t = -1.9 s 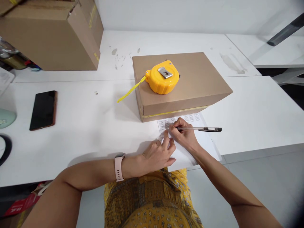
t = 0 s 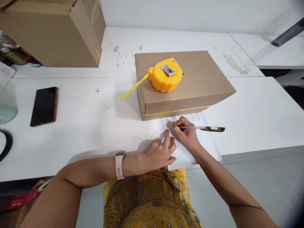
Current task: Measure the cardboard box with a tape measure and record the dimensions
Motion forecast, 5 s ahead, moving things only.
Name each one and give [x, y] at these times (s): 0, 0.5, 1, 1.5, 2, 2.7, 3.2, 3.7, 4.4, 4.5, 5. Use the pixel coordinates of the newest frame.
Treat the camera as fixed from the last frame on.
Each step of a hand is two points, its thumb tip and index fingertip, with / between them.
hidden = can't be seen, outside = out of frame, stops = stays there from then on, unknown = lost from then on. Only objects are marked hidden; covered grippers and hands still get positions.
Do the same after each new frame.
yellow tape measure: [166, 75] [166, 75] [166, 75] [166, 75] [166, 75] [166, 75] [166, 75] [166, 75] [163, 68] [176, 71] [195, 72]
black and clear pen: [199, 128] [199, 128] [200, 127] [200, 127] [200, 127] [201, 126] [201, 126] [235, 138] [238, 141] stops
left hand: [173, 157]/[172, 139] [173, 157]/[171, 139] [174, 157]/[171, 139] [174, 157]/[172, 139] [174, 157]/[171, 139] [174, 157]/[171, 139] [174, 157]/[171, 139] [173, 156]/[171, 138] [184, 78]/[166, 55] [203, 57]/[182, 60] [260, 23]/[215, 64]
right hand: [172, 125]/[178, 129] [172, 125]/[178, 129] [173, 124]/[179, 128] [173, 125]/[179, 128] [173, 124]/[179, 128] [174, 124]/[180, 128] [174, 125]/[180, 128] [220, 120]/[218, 119] [250, 118]/[246, 110] [268, 111]/[258, 105] [287, 20]/[228, 82]

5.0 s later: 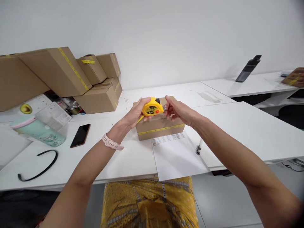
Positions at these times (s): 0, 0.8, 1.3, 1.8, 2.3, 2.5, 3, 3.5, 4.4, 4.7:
yellow tape measure: [152, 108] [122, 113] [120, 115] [121, 115] [121, 114] [129, 134] [173, 138] [177, 140] [127, 129] [131, 120]
cardboard box with yellow tape stripe: [161, 122] [161, 122] [161, 122] [161, 122] [161, 122] [161, 122] [161, 122] [161, 122] [157, 117] [156, 108]
left hand: [152, 97]/[156, 105] [124, 105]/[126, 111] [120, 108]/[124, 114] [122, 107]/[127, 112] [123, 107]/[126, 114] [131, 135]/[139, 130] [176, 130]/[172, 132] [180, 130]/[176, 133] [131, 125]/[128, 122] [137, 118]/[130, 114]
right hand: [163, 94]/[166, 110] [173, 102]/[176, 107] [172, 104]/[175, 108] [172, 103]/[176, 108] [174, 101]/[179, 105] [172, 89]/[176, 95] [149, 95]/[155, 99] [153, 99]/[157, 104] [173, 99]/[174, 102] [166, 87]/[166, 93]

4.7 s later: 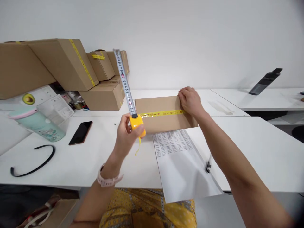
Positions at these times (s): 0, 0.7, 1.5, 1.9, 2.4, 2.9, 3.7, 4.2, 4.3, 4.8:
yellow tape measure: [137, 125] [168, 157] [169, 160] [170, 190] [169, 192] [164, 202] [147, 114] [151, 114] stops
black and clear pen: [209, 163] [209, 163] [209, 163] [209, 163] [209, 163] [209, 163] [213, 159] [229, 170] [239, 180] [192, 154]
left hand: [146, 126]/[138, 119] [177, 159]/[168, 149] [177, 168]/[170, 152] [178, 211]/[172, 176] [175, 215]/[171, 177] outside/[166, 176] [153, 128]/[144, 108] [167, 157]/[165, 157] [171, 176]/[169, 174] [172, 196]/[170, 169]
right hand: [180, 92]/[178, 99] [175, 93]/[167, 91] [175, 94]/[167, 93] [168, 104]/[172, 101] [185, 122]/[180, 118] [218, 145]/[214, 157] [206, 152]/[213, 152] [216, 163]/[217, 156] [213, 161]/[215, 164] [169, 149]/[173, 153]

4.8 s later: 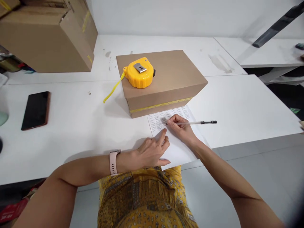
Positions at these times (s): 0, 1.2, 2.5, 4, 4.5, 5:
right hand: [166, 121]/[170, 124] [168, 123]/[175, 128] [170, 123]/[176, 127] [171, 121]/[178, 126] [171, 122]/[178, 127] [171, 121]/[176, 124]

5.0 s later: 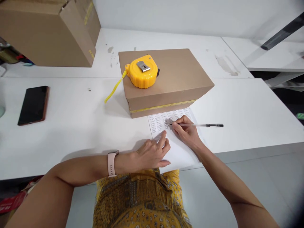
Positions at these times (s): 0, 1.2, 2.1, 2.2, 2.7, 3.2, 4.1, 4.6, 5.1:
yellow tape measure: [143, 72] [143, 72] [143, 72] [143, 72] [141, 71] [141, 66] [92, 73] [98, 74] [96, 76]
black and clear pen: [197, 125] [196, 123] [230, 130] [226, 129] [228, 141] stops
left hand: [167, 162]/[166, 141] [168, 162]/[166, 141] [168, 162]/[166, 141] [168, 161]/[165, 141] [156, 102]/[151, 87] [160, 68]/[149, 62] [97, 55]/[102, 66] [106, 58]/[107, 69] [101, 60]/[107, 71]
right hand: [173, 123]/[177, 126] [171, 124]/[178, 128] [201, 116]/[202, 117] [211, 117]/[209, 115] [217, 119]/[213, 111] [236, 113]/[233, 105] [218, 52]/[217, 61] [193, 62]/[188, 73] [191, 63]/[189, 74]

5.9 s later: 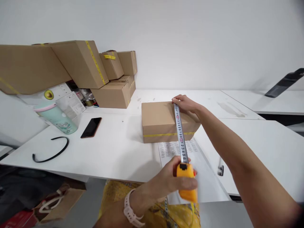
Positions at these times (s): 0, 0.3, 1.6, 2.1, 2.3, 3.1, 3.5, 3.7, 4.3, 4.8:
yellow tape measure: [187, 182] [188, 155] [136, 126] [167, 149] [170, 154] [170, 158] [169, 158] [169, 158] [170, 168] [172, 196]
cardboard box with yellow tape stripe: [170, 122] [170, 122] [170, 118] [169, 106] [167, 105] [168, 105] [168, 105] [167, 105] [169, 107] [167, 119]
left hand: [195, 181]/[188, 163] [200, 143]/[194, 147] [144, 121]/[142, 118] [176, 143]/[170, 136] [181, 148]/[173, 145] [180, 155]/[174, 149] [179, 156]/[173, 149] [179, 156]/[173, 150] [181, 170]/[175, 157] [183, 215]/[177, 186]

